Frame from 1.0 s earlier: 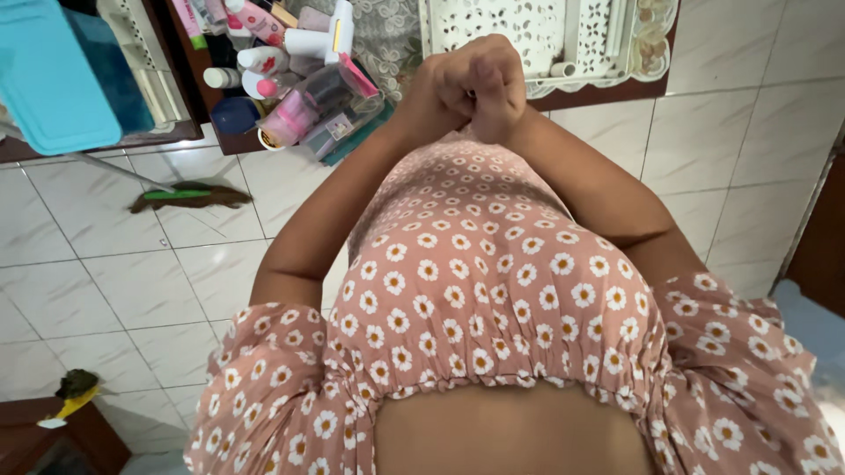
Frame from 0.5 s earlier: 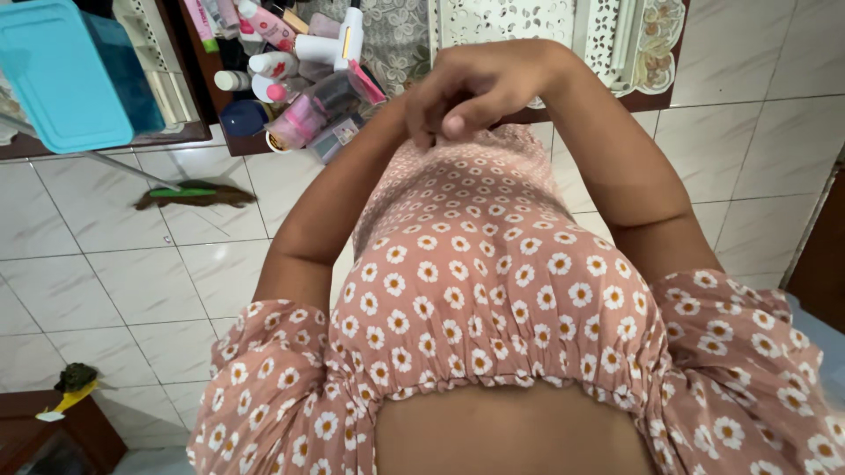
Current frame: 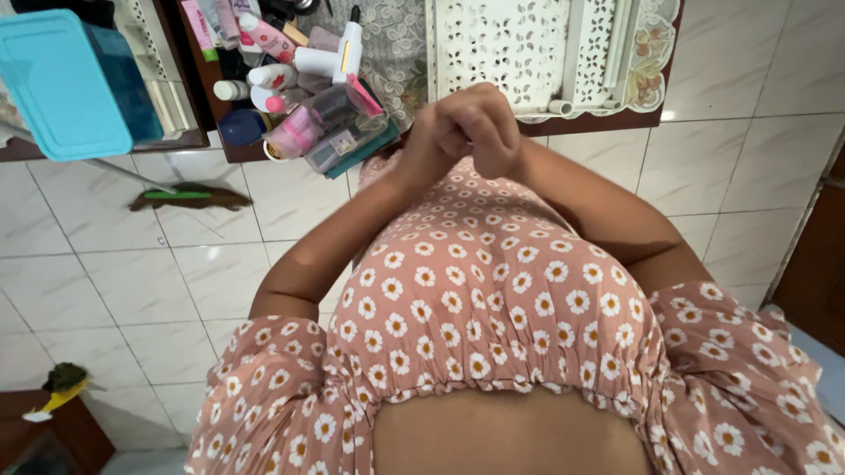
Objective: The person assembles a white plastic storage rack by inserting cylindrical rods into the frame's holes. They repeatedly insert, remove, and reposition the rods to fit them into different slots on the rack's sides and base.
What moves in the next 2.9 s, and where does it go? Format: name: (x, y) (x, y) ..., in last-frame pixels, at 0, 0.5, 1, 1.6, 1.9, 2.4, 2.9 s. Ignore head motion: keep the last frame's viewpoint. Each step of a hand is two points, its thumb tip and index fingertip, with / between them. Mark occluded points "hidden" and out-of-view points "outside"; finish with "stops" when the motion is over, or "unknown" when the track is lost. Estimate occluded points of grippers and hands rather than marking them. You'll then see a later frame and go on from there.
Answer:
white cylindrical plastic rod: hidden (471, 144) (477, 130) (485, 113) (485, 122) (485, 131) (491, 111)
left hand: (478, 133)/(471, 124) (467, 161)/(476, 144) (482, 127)/(472, 120) (497, 127)/(496, 106) (481, 144)/(499, 116) (486, 122)/(475, 113) (486, 136)/(494, 110)
right hand: (470, 110)/(472, 143) (467, 193)/(468, 182) (455, 126)/(474, 141) (468, 160)/(462, 153) (492, 121)/(486, 155) (514, 131)/(474, 138) (479, 166)/(496, 150)

